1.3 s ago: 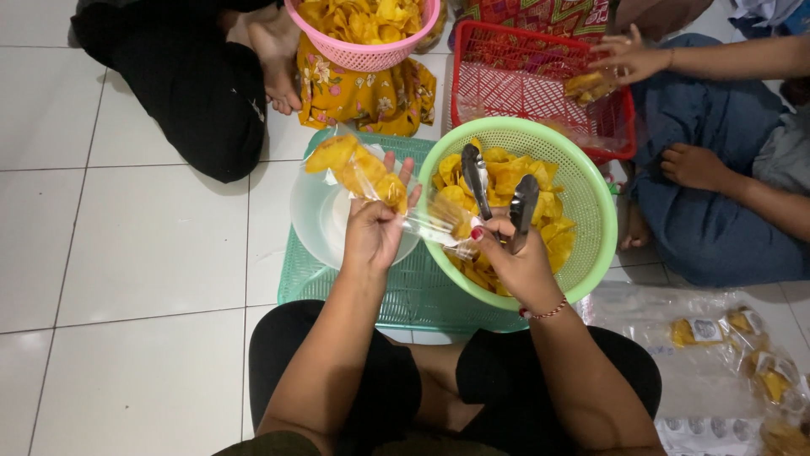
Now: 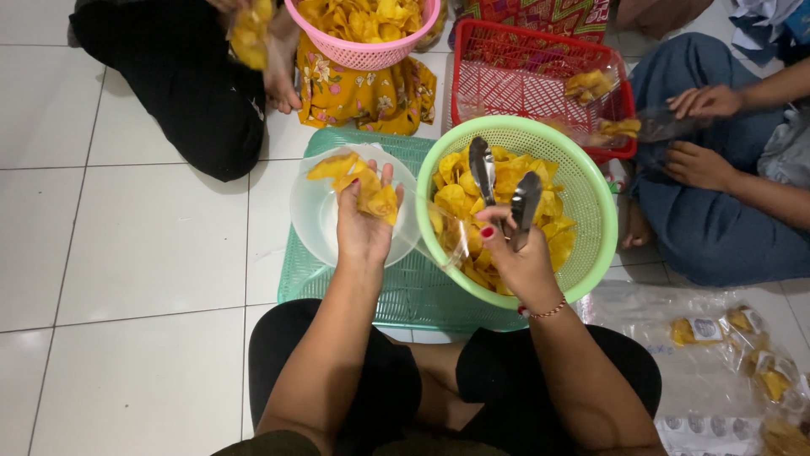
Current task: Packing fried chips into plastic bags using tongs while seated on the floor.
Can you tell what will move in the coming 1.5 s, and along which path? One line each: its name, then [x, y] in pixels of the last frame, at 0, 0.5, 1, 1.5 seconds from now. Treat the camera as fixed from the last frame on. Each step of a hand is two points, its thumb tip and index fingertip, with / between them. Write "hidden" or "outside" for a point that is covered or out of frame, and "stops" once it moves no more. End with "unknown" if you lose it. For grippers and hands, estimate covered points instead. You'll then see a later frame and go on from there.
clear plastic bag of chips: [376, 200] [389, 203] [416, 208] [406, 204]
metal tongs: [504, 198] [482, 205] [484, 205] [475, 203]
left hand: [355, 184]/[353, 167] [365, 181]/[368, 171] [389, 187]/[382, 171] [378, 184]/[361, 170]
right hand: [484, 226]/[480, 216] [459, 247]/[473, 221] [481, 234]/[470, 219] [469, 242]/[478, 231]

